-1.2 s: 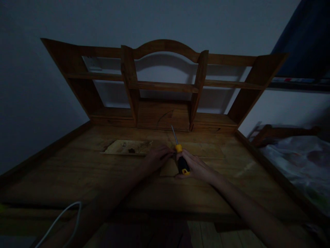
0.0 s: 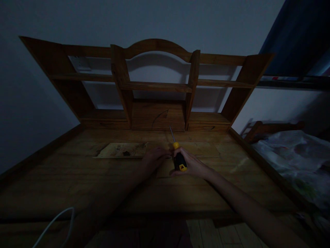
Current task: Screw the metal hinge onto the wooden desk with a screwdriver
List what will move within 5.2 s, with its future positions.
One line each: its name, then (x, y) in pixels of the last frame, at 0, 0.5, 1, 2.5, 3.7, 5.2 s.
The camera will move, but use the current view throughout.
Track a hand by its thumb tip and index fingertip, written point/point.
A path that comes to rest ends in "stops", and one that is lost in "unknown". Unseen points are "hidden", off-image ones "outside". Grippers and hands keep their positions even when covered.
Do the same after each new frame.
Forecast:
yellow and black screwdriver: (178, 155) (179, 155) (178, 155) (178, 154) (185, 120) (173, 127)
right hand: (174, 176)/(175, 157) (174, 176)/(176, 158) (174, 175)/(175, 157) (174, 167)/(175, 155) (179, 121)/(188, 118) (167, 128)/(175, 121)

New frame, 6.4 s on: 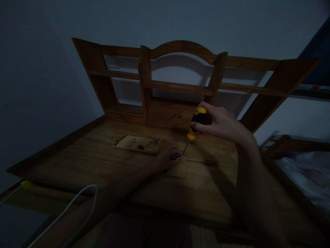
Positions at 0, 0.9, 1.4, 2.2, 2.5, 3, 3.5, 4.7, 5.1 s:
yellow and black screwdriver: (195, 127) (194, 128) (194, 128) (195, 130) (195, 129) (194, 129) (189, 128) (186, 129) (188, 130)
right hand: (193, 125)/(197, 118) (192, 126)/(196, 118) (192, 126)/(196, 119) (192, 129)/(196, 122) (192, 129)/(195, 120) (190, 129)/(193, 120) (182, 126)/(193, 120) (186, 121)/(177, 107) (186, 125)/(176, 110)

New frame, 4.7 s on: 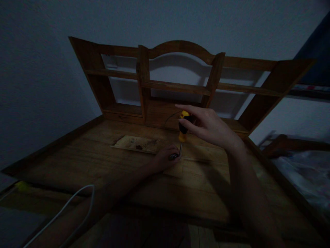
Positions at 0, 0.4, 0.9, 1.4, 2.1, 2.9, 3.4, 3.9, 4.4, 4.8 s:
yellow and black screwdriver: (183, 129) (186, 130) (184, 130) (186, 129) (189, 128) (188, 129) (187, 128) (192, 128) stops
left hand: (180, 158)/(180, 158) (180, 158)/(180, 157) (180, 158)/(181, 157) (181, 159)/(182, 155) (179, 180)/(184, 147) (182, 176)/(184, 144) (182, 176)/(184, 146) (176, 177)/(184, 148) (173, 174)/(181, 146) (169, 166)/(181, 156)
right hand: (183, 121)/(175, 107) (184, 125)/(173, 110) (179, 128)/(171, 112) (186, 128)/(176, 113) (187, 124)/(179, 109) (185, 125)/(177, 108) (188, 128)/(179, 107) (190, 125)/(185, 107) (187, 122)/(184, 108) (186, 122)/(184, 110)

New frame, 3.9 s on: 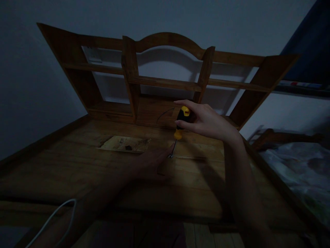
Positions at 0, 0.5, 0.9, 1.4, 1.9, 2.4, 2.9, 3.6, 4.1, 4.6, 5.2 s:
left hand: (167, 177)/(175, 146) (165, 174)/(173, 145) (161, 165)/(173, 155) (162, 160)/(173, 155) (162, 160)/(173, 155) (162, 160)/(173, 155) (162, 160)/(172, 155) (162, 159)/(171, 154) (162, 159)/(171, 154) (163, 156)/(170, 149) (163, 155)/(168, 151)
right hand: (179, 123)/(174, 104) (176, 119)/(173, 105) (174, 120)/(172, 107) (174, 120)/(171, 106) (177, 123)/(168, 106) (176, 122)/(170, 106) (178, 123)/(170, 105) (172, 119)/(176, 112) (174, 121)/(171, 114) (171, 122)/(169, 112) (167, 122)/(171, 113)

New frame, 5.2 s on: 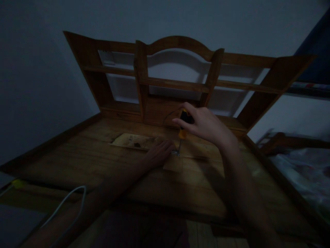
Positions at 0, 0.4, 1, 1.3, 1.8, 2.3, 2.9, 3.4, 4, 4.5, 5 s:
right hand: (176, 121)/(180, 112) (184, 124)/(176, 104) (181, 121)/(175, 106) (178, 120)/(178, 107) (173, 122)/(173, 108) (179, 126)/(169, 107) (179, 125)/(169, 107) (181, 119)/(178, 105) (176, 120)/(180, 108) (178, 118)/(182, 108) (183, 121)/(182, 116)

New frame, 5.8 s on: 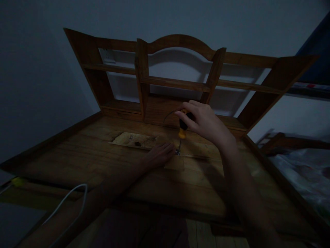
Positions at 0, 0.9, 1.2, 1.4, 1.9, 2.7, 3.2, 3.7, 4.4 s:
right hand: (179, 114)/(178, 114) (186, 116)/(176, 108) (182, 114)/(182, 110) (185, 113)/(185, 105) (181, 110)/(191, 112) (182, 110)/(185, 112) (180, 111)/(182, 111) (179, 116)/(180, 111) (176, 116)/(181, 110)

